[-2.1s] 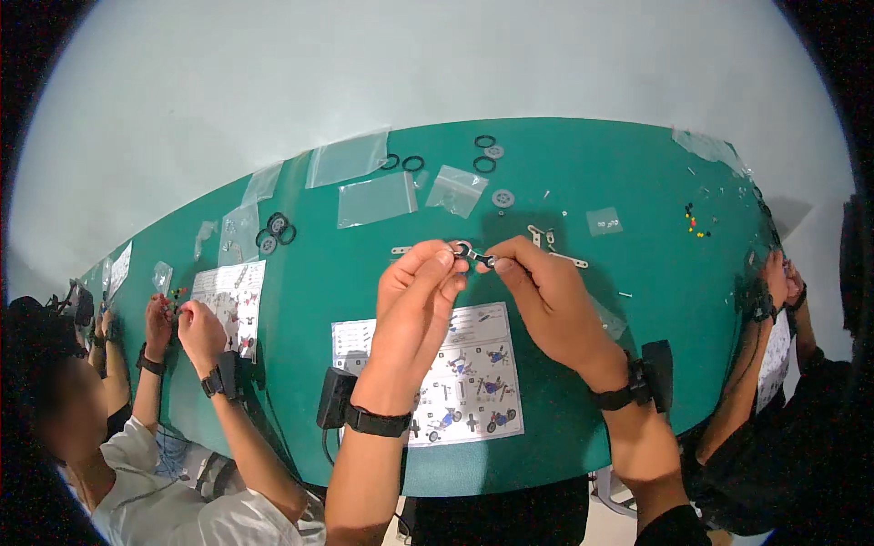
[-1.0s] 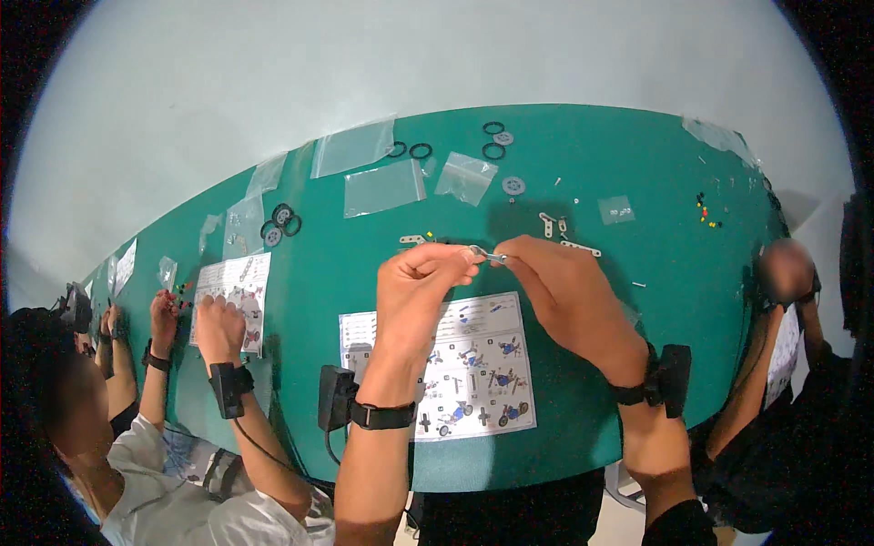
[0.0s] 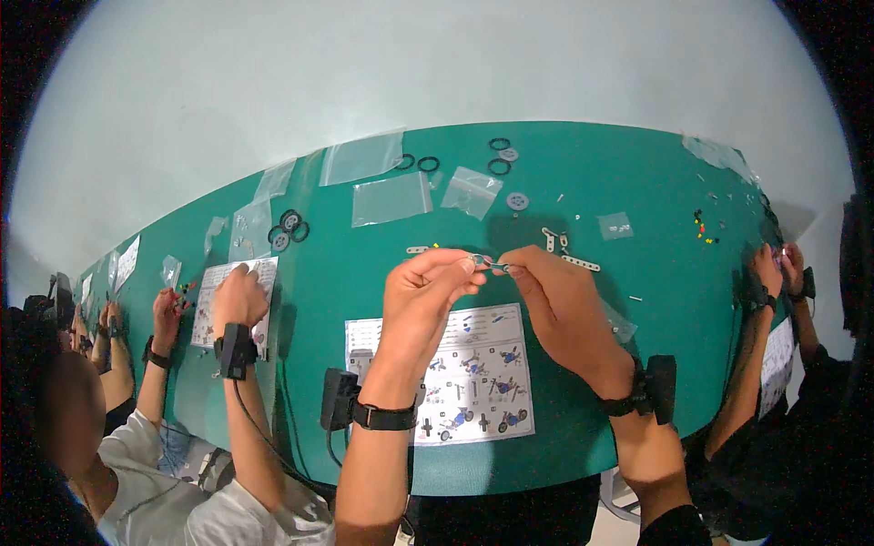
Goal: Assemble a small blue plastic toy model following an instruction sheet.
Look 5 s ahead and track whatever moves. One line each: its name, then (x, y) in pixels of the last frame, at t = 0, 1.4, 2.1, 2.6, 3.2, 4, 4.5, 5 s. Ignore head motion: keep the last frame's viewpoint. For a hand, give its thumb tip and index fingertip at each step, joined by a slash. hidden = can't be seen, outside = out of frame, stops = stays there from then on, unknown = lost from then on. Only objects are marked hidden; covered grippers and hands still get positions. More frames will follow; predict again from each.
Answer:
small silver wrench: (496, 266) (485, 276) (487, 270) (502, 254) (505, 252) (474, 270) (507, 279) (507, 290)
left hand: (464, 261)/(472, 260) (458, 265)/(457, 275) (457, 262)/(468, 269) (401, 262)/(397, 257) (415, 270)/(402, 274) (432, 283)/(408, 265) (418, 264)/(405, 265) (400, 262)/(400, 262)
right hand: (516, 269)/(508, 264) (502, 281)/(496, 275) (507, 271)/(500, 273) (519, 258)/(502, 270) (510, 266)/(503, 280) (478, 280)/(478, 297) (515, 286)/(523, 281) (516, 284)/(526, 274)

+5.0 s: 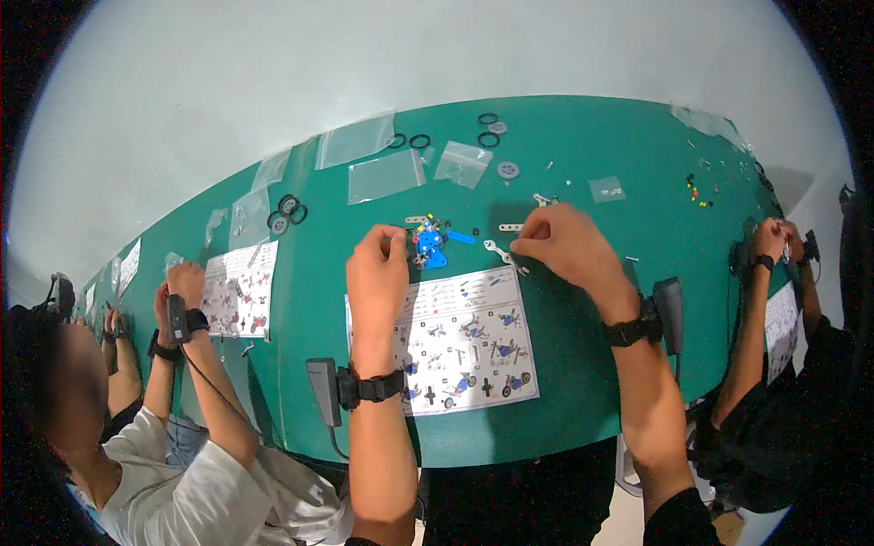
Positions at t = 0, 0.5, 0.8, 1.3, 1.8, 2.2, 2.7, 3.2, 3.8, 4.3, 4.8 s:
blue toy model body with metal brackets: (429, 242) (432, 245) (432, 244) (422, 233) (408, 224) (401, 220) (397, 217) (396, 219) (403, 219) (416, 225) (439, 235)
small blue plastic panel: (436, 261) (438, 261) (443, 257) (451, 250) (459, 243) (449, 246) (443, 247) (443, 248) (444, 243) (449, 238) (469, 245)
left hand: (399, 234)/(399, 236) (419, 233)/(402, 220) (429, 233)/(405, 229) (410, 216)/(413, 220) (395, 205)/(412, 201) (386, 202)/(404, 193) (381, 197)/(397, 188) (379, 198)/(396, 189) (385, 200)/(401, 191) (397, 203)/(408, 193) (431, 226)/(432, 188)
right hand: (514, 250)/(523, 241) (438, 272)/(459, 255) (445, 263)/(460, 249) (444, 256)/(451, 256) (470, 252)/(477, 255) (457, 245)/(455, 239) (448, 239)/(447, 240) (447, 236)/(449, 240) (443, 246)/(444, 237) (444, 249)/(452, 241) (467, 249)/(471, 242)

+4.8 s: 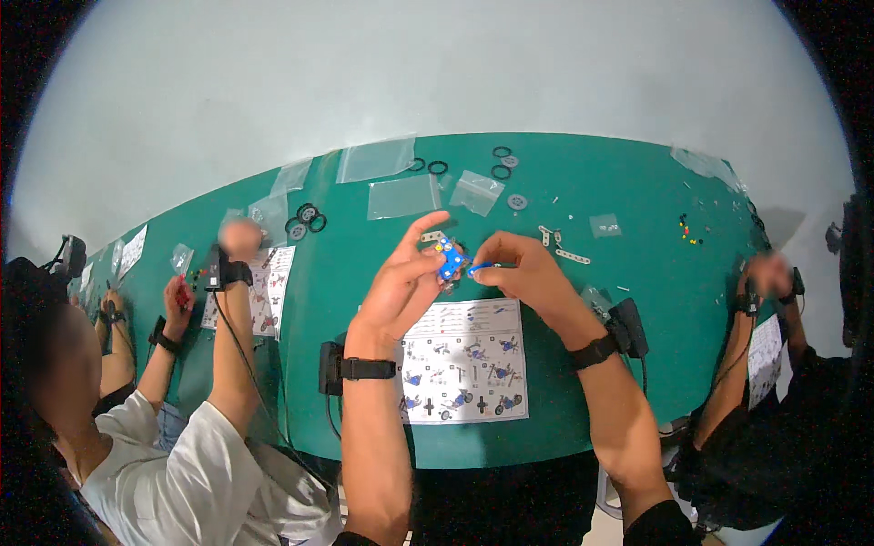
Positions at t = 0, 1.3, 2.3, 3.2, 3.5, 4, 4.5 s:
blue toy model body with metal brackets: (451, 259) (470, 259) stops
left hand: (445, 250)/(447, 214) (459, 240)/(474, 228) (462, 248)/(471, 239) stops
right hand: (475, 274)/(479, 268) (482, 265)/(490, 251) (486, 268)/(485, 249) (487, 268)/(485, 255) (487, 276)/(486, 259) (487, 276)/(486, 266) (489, 258)/(484, 256)

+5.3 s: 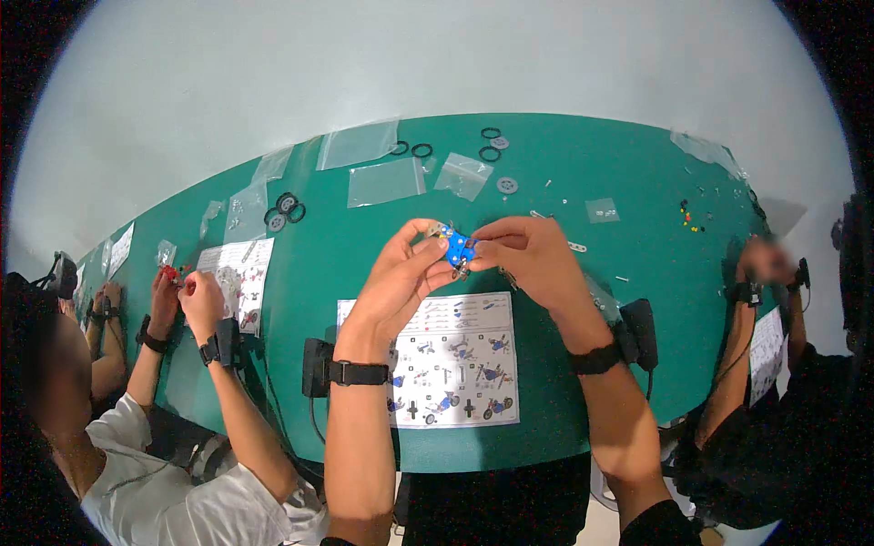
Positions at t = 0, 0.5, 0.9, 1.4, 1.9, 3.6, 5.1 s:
small silver wrench: (509, 278) (509, 278) hidden hidden hidden (503, 250) (497, 255)
small blue plastic panel: (470, 253) (473, 250) (473, 254) (475, 248) (473, 243) (466, 234) (474, 240)
right hand: (480, 250)/(477, 244) (480, 248)/(479, 241) (481, 252)/(481, 245) (486, 246)/(486, 242) (485, 239)/(485, 235) (511, 262)/(520, 260) (494, 256)/(499, 250)

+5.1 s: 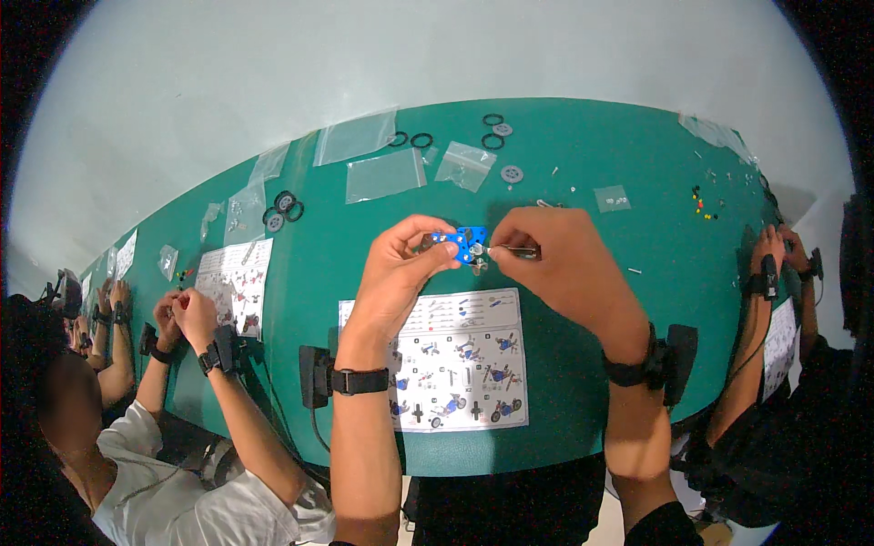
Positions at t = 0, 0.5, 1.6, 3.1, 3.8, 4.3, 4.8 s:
right hand: (497, 252)/(503, 244) (497, 251)/(503, 247) (500, 252)/(503, 246) (514, 246)/(509, 243) (534, 227)/(533, 217) (516, 252)/(513, 245) (513, 261)/(517, 243)

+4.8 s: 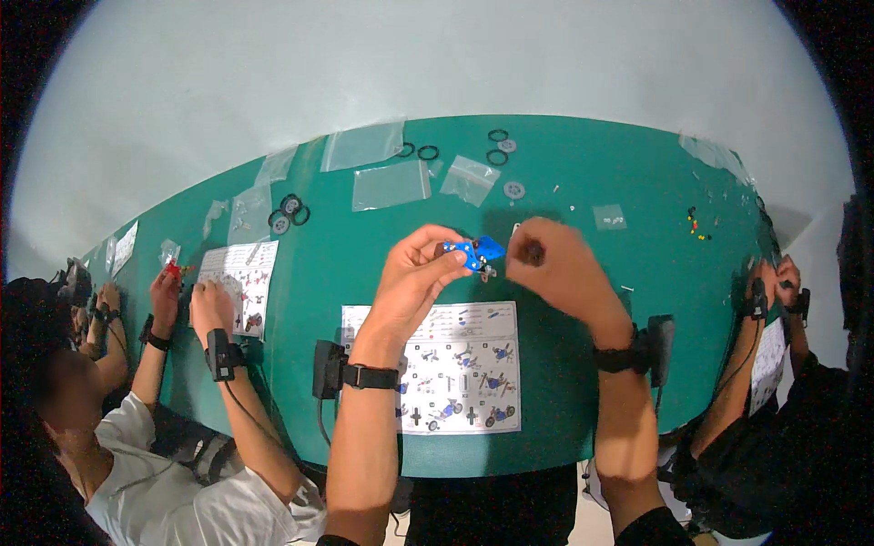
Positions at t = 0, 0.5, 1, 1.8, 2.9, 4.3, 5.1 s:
blue toy model body with metal brackets: (467, 255) (452, 245) (458, 247) (471, 264) (475, 263) (486, 249) (480, 240)
small blue plastic panel: (490, 248) (476, 249) (486, 245) (486, 263) (489, 268) (486, 276) (481, 271)
left hand: (460, 254)/(460, 240) (445, 244)/(440, 235) (450, 248)/(445, 236) (479, 270)/(477, 254) (478, 273)/(476, 248) (468, 248)/(475, 233) (464, 247)/(468, 230)
right hand: (513, 275)/(517, 258) (497, 260)/(500, 252) (503, 246)/(501, 247) (501, 265)/(504, 254) (496, 269)/(505, 262) (487, 259)/(483, 264) (489, 255)/(484, 250)

